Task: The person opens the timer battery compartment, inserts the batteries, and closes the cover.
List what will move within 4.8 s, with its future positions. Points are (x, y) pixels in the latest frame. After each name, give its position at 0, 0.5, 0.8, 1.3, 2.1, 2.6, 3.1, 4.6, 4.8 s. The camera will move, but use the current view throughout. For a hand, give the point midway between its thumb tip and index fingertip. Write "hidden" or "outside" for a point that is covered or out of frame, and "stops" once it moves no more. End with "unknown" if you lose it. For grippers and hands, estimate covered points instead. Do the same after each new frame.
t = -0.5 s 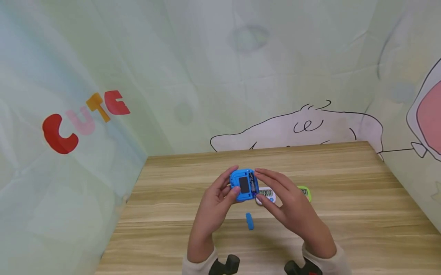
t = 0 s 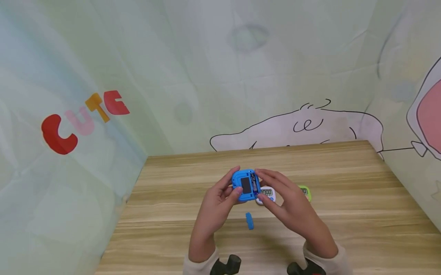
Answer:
right hand: (248, 184) (247, 182) (248, 183) (248, 183) (243, 186) (233, 208) (238, 217) (237, 217) (234, 214)

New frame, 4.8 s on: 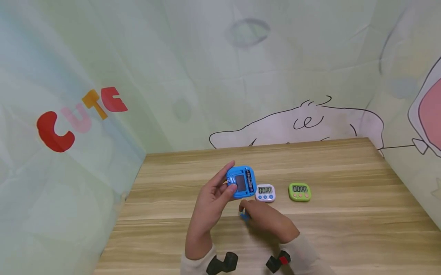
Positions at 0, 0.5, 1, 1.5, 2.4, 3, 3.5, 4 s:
blue digital timer: (241, 182) (243, 182) (244, 182) (248, 185) stops
blue battery cover: (245, 215) (253, 200) (265, 187) (266, 189) (264, 186) stops
left hand: (226, 174) (228, 174) (230, 174) (233, 176) (238, 177) (238, 177) (239, 177) (235, 177)
right hand: (234, 212) (239, 193) (256, 183) (260, 183) (256, 180) stops

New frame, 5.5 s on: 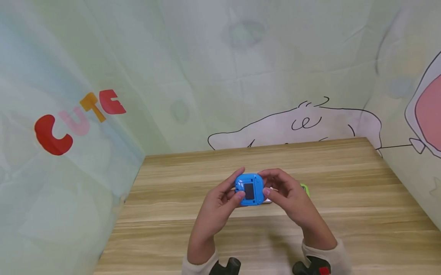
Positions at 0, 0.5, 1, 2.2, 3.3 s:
blue digital timer: (249, 189) (248, 189) (248, 189) (252, 179) (251, 180)

